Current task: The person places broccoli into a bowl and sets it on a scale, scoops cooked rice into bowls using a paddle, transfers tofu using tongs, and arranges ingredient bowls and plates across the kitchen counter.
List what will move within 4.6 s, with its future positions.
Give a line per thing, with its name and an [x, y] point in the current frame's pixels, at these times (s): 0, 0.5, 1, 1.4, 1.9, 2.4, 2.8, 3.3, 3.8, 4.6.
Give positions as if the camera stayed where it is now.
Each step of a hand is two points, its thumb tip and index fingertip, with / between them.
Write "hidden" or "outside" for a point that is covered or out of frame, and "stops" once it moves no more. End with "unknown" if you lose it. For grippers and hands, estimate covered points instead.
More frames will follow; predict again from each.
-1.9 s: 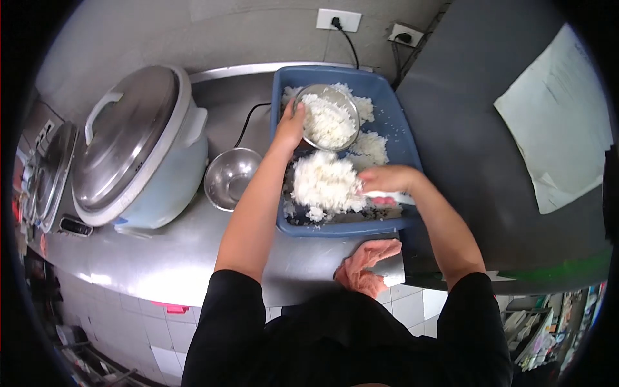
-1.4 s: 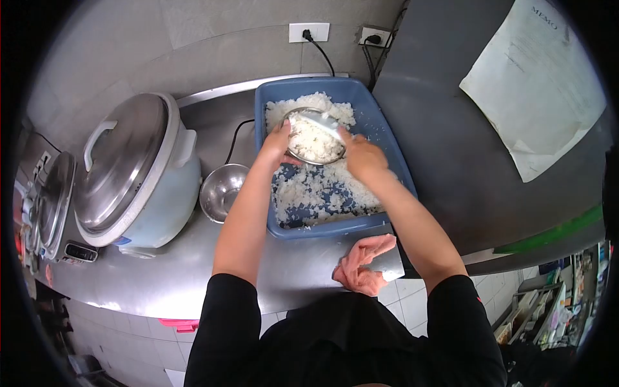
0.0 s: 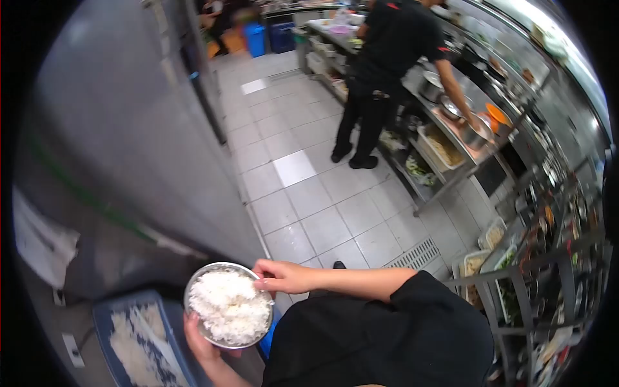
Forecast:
steel bowl of white rice: [229, 305] [378, 182] [438, 118] [492, 104] [501, 104] [500, 103] [500, 103] [488, 89] [375, 56] [351, 25]
left hand: [192, 313]/[197, 297] [318, 208]/[317, 210] [318, 184]/[316, 183] [335, 118]/[333, 121] [358, 132]/[353, 134] [367, 117]/[364, 120] [362, 122]/[358, 125] [354, 112]/[351, 115] [334, 74]/[334, 77] [284, 81]/[283, 84]
right hand: [256, 283]/[263, 281] [400, 187]/[405, 192] [452, 131]/[453, 132] [498, 114]/[497, 114] [506, 109]/[504, 110] [506, 110]/[503, 113] [507, 112]/[503, 116] [492, 93]/[492, 95] [386, 53]/[386, 54] [355, 20]/[354, 21]

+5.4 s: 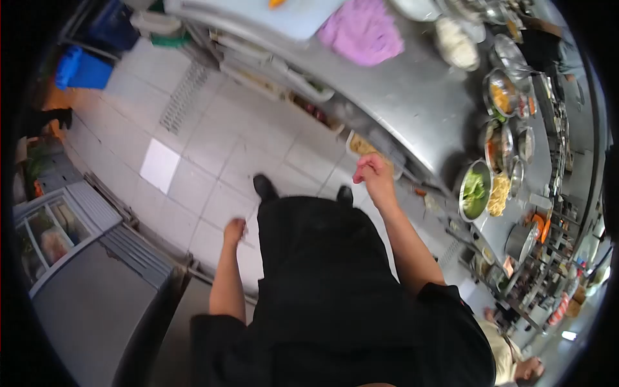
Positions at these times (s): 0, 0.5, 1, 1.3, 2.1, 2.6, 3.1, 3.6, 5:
small steel bowl for diced meat: hidden [406, 133] [337, 172] [304, 162] [307, 154] [344, 173] [421, 186] [482, 34] [450, 20]
left hand: [243, 217]/[243, 220] [287, 194]/[288, 196] [321, 168]/[317, 155] [291, 167]/[287, 155] [295, 152]/[289, 142] [338, 150]/[331, 149] [430, 162]/[415, 155] [481, 24]/[473, 21] [507, 49]/[496, 51]
right hand: [363, 165]/[362, 160] [397, 149]/[397, 150] [350, 172]/[353, 169] [350, 98]/[363, 86] [375, 91]/[378, 88] [350, 157]/[350, 161] [454, 248]/[461, 241] [397, 275]/[397, 274] [345, 278]/[350, 274]

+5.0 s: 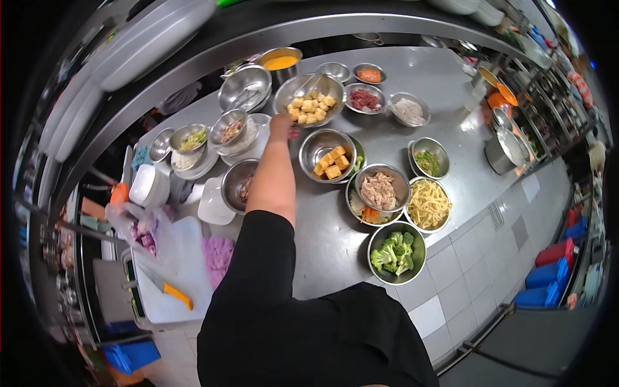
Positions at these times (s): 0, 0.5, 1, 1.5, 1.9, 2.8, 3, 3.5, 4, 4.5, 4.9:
large steel mixing bowl: [309, 100] [306, 101] [377, 102] [438, 160] [439, 127] [463, 117] [458, 116] [437, 117] [405, 113] [313, 101] [347, 90]
metal tongs: [308, 85] [317, 91] [394, 85] [451, 154] [446, 135] [469, 165] [466, 164] [469, 158] [420, 130] [320, 113] [351, 93]
left hand: [289, 107]/[291, 118] [289, 98]/[288, 104] [345, 111]/[342, 111] [410, 166]/[404, 170] [427, 133]/[420, 130] [454, 129]/[451, 126] [449, 129]/[447, 125] [428, 140]/[420, 131] [391, 133]/[386, 136] [297, 109]/[293, 114] [333, 99]/[325, 102]
right hand: [409, 351]/[413, 345] [424, 340]/[421, 342] [477, 268]/[477, 266] [478, 172]/[480, 151] [475, 150]/[473, 138] [491, 171]/[487, 163] [489, 171]/[485, 162] [495, 169]/[491, 161] [477, 149]/[474, 131] [448, 143]/[445, 127] [448, 135]/[446, 125]

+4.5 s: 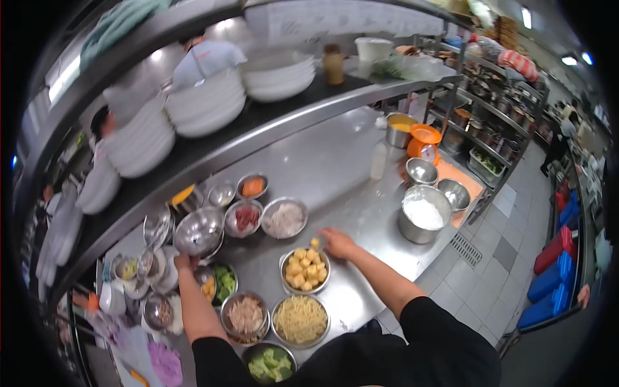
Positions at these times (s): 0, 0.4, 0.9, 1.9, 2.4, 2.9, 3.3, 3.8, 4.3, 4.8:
fried tofu cube: [315, 242] [320, 233] [325, 257] hidden hidden hidden hidden hidden hidden hidden
left hand: [186, 245]/[187, 247] [183, 247]/[181, 249] [166, 165]/[163, 166] [173, 157]/[168, 163] stops
right hand: [326, 244]/[320, 228] [317, 240]/[317, 227] [325, 267]/[320, 248] [365, 244]/[363, 242] [429, 84]/[423, 78] [427, 39]/[424, 26] [425, 40]/[423, 27] [426, 41]/[424, 29] [428, 43]/[427, 31] unknown

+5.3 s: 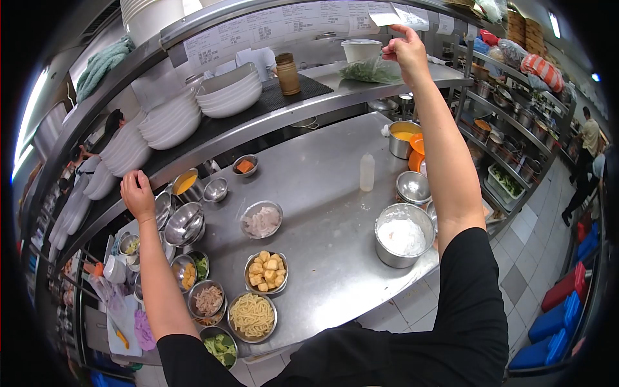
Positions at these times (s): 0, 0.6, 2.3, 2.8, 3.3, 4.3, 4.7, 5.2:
left hand: [141, 169]/[138, 171] [141, 169]/[138, 171] [140, 169]/[138, 171] [140, 169]/[138, 171] [140, 169]/[137, 171] [202, 378]/[205, 376] outside outside
right hand: [393, 40]/[391, 25] [394, 48]/[387, 34] [346, 275]/[343, 265] [346, 275]/[343, 266] [345, 275]/[343, 266] [278, 283]/[279, 276] [273, 279]/[273, 277] [285, 277]/[286, 274]

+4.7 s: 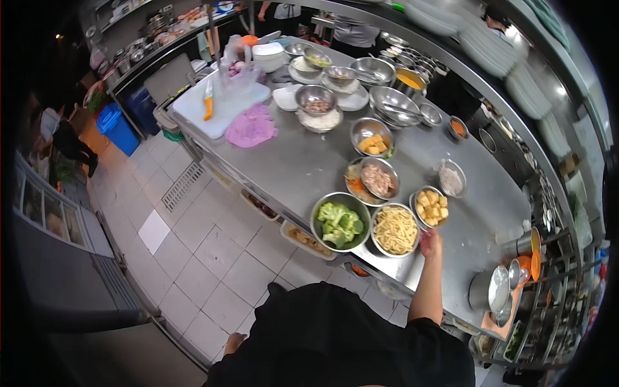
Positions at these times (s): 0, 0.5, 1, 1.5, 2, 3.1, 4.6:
small steel bowl with chopped greens and tofu: [430, 207] [440, 215] [451, 175] [377, 73] [333, 40] [329, 54] [329, 54]
small white dish: [423, 221] [431, 229] [442, 188] [368, 83] [326, 43] [321, 55] [321, 55]
left hand: [247, 331]/[243, 333] [223, 215]/[225, 217] [263, 93]/[264, 91] [292, 78]/[294, 73] [280, 78]/[282, 74] [206, 99]/[215, 102] [229, 104]/[239, 99]
right hand: [429, 224]/[427, 221] [438, 232]/[438, 230] [450, 199]/[452, 197] [383, 90]/[381, 92] [337, 47]/[337, 47] [297, 54]/[299, 54] [286, 68]/[290, 63]

